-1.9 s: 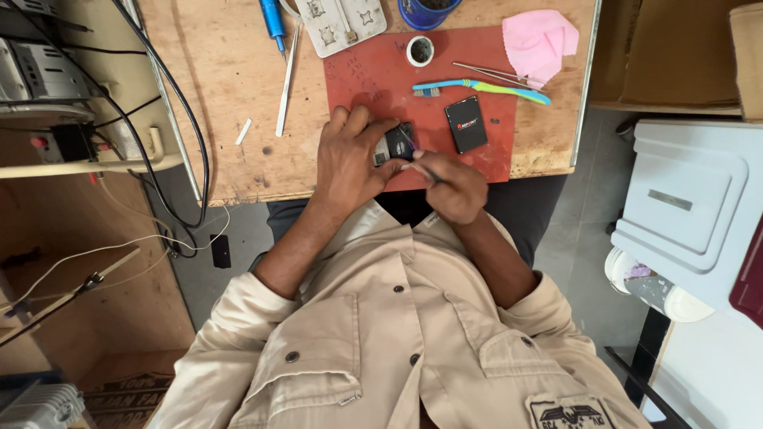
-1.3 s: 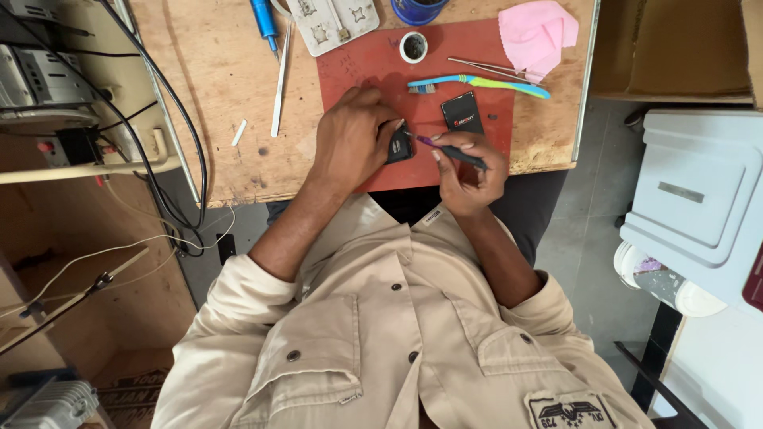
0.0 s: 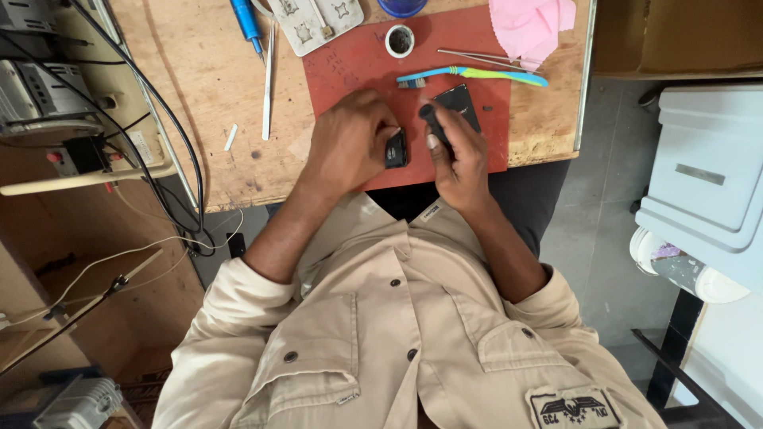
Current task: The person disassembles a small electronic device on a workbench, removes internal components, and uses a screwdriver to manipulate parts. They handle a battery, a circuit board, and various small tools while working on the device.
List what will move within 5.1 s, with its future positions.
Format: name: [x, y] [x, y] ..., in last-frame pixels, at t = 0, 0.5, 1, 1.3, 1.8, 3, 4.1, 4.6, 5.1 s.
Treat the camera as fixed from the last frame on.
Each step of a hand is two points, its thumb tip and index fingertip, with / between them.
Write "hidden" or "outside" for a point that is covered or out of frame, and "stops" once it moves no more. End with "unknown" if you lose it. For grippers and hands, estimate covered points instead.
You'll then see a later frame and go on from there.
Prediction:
black phone with open back: [389, 150] [386, 153] [379, 150] [369, 151] [379, 165] [407, 167] [406, 145] [404, 148] [399, 146]
black and pink screwdriver: [436, 127] [438, 134] [442, 141] [407, 144] [375, 104] [392, 98] stops
flat black phone battery: [458, 107] [458, 107] [458, 107] [458, 107] [478, 94] [457, 112] stops
left hand: [390, 133]/[389, 129] [394, 132]/[391, 128] [383, 149]/[383, 122] [374, 168]/[368, 132] [366, 202]/[363, 178] [394, 203]/[396, 182] [365, 136]/[370, 142] stops
right hand: [431, 133]/[436, 99] [427, 136]/[430, 115] [420, 152]/[430, 129] [390, 167]/[408, 136] [400, 126]/[382, 88] [394, 172]/[410, 137] [401, 166]/[386, 144] [397, 169]/[380, 143] [386, 169]/[373, 145]

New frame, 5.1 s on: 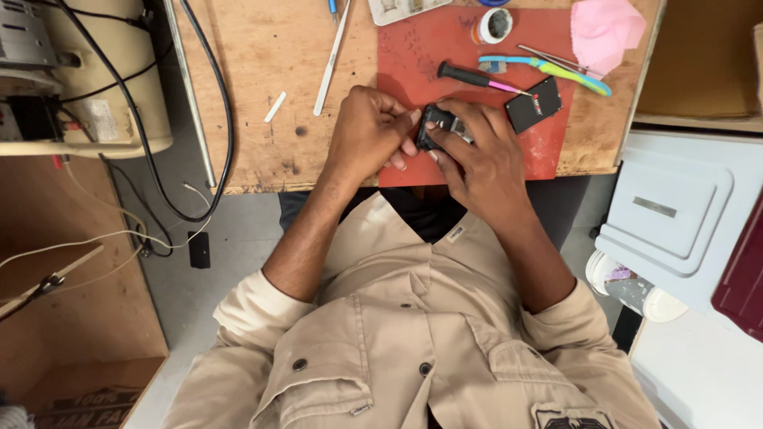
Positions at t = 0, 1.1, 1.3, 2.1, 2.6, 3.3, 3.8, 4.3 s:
left hand: [418, 114]/[414, 129] [425, 128]/[408, 137] [426, 129]/[407, 138] [427, 128]/[407, 139] [426, 128]/[406, 138] [432, 153]/[429, 144] [427, 146]/[425, 140] [422, 125]/[436, 86]
right hand: [438, 156]/[433, 128] [434, 149]/[438, 140] [435, 147]/[439, 140] [431, 151]/[440, 149] [440, 148]/[446, 150] [438, 149]/[458, 117] [434, 155]/[440, 145] [431, 149]/[435, 147]

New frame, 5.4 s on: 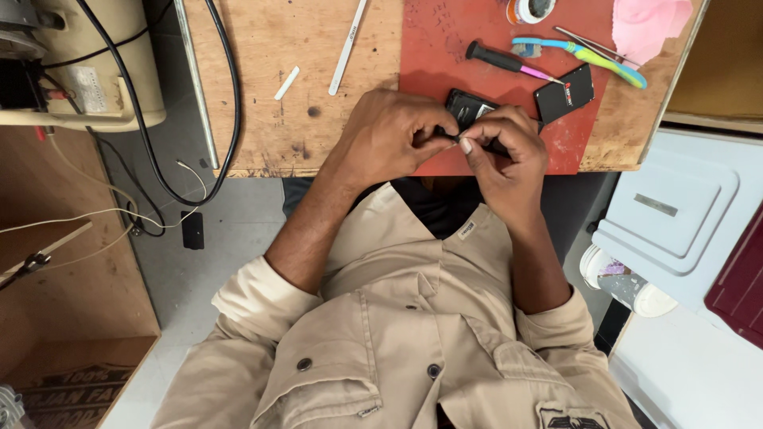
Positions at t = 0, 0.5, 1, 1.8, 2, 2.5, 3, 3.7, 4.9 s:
left hand: [450, 147]/[448, 131] [445, 143]/[440, 131] [434, 116]/[443, 95] [438, 114]/[458, 83] [445, 136]/[456, 111] [452, 141]/[445, 129] [446, 142]/[445, 132] [428, 113]/[468, 75] [430, 119]/[472, 81]

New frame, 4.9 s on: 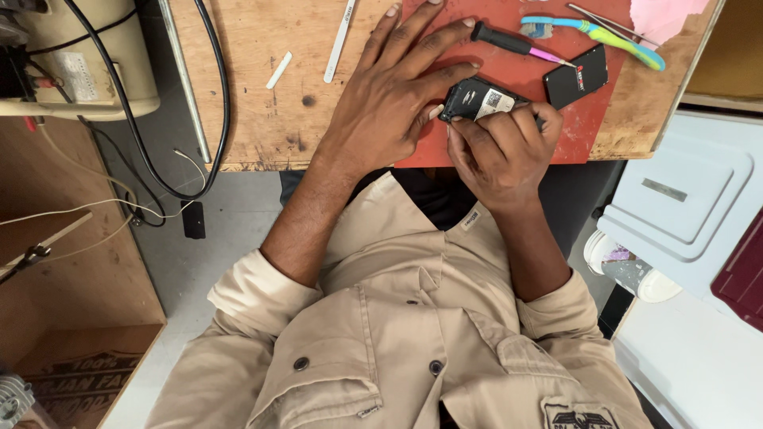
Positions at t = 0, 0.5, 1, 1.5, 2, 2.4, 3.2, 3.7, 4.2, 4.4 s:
black phone with open back: [491, 105] [492, 105] [488, 109] [496, 100] [496, 100] [496, 100] [498, 101] [487, 103] [500, 114] [505, 113]
tiny dark phone component: hidden hidden hidden [469, 125] [463, 126] [461, 124] [449, 117] hidden hidden hidden
left hand: [430, 109]/[473, 68] [430, 106]/[474, 66] [430, 90]/[460, 75] [450, 114]/[458, 92] [461, 135]/[455, 120] [456, 130]/[452, 116] [438, 115]/[449, 102] [434, 113]/[476, 62] [450, 138]/[481, 79] [455, 143]/[480, 87]
right hand: [452, 124]/[460, 121] [454, 123]/[459, 123] [480, 119]/[482, 106] [469, 126]/[479, 120] [462, 127]/[473, 121] [462, 124]/[472, 119] [458, 126]/[462, 118] [475, 123]/[480, 122] [492, 126]/[499, 117] [481, 136]/[493, 129]

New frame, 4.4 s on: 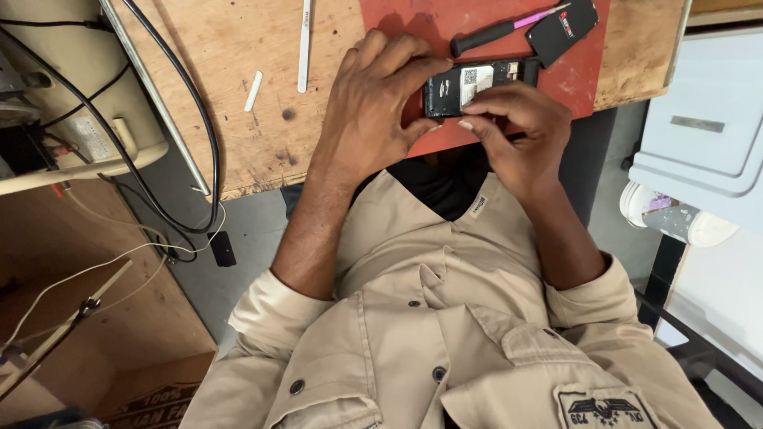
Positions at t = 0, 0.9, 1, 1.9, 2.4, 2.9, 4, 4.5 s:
right hand: [461, 116]/[472, 106] [446, 122]/[444, 116] [443, 123]/[445, 114] [442, 122]/[448, 114] [447, 121]/[448, 111] [436, 127]/[444, 117] [470, 107]/[477, 108] [478, 109]/[475, 97]

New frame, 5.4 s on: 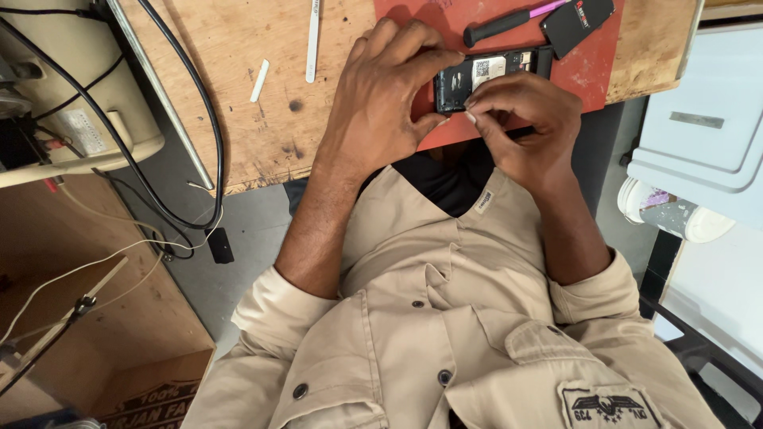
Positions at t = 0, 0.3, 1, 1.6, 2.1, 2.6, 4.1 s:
tiny dark phone component: [466, 108] [461, 110] [458, 112] [457, 105] [443, 106] [440, 112] [448, 108]
right hand: [469, 109]/[475, 103] [465, 112]/[471, 103] [463, 112]/[468, 104] [470, 98]/[477, 92] [450, 116]/[463, 104] [452, 114]/[459, 111] [453, 108]/[462, 106]

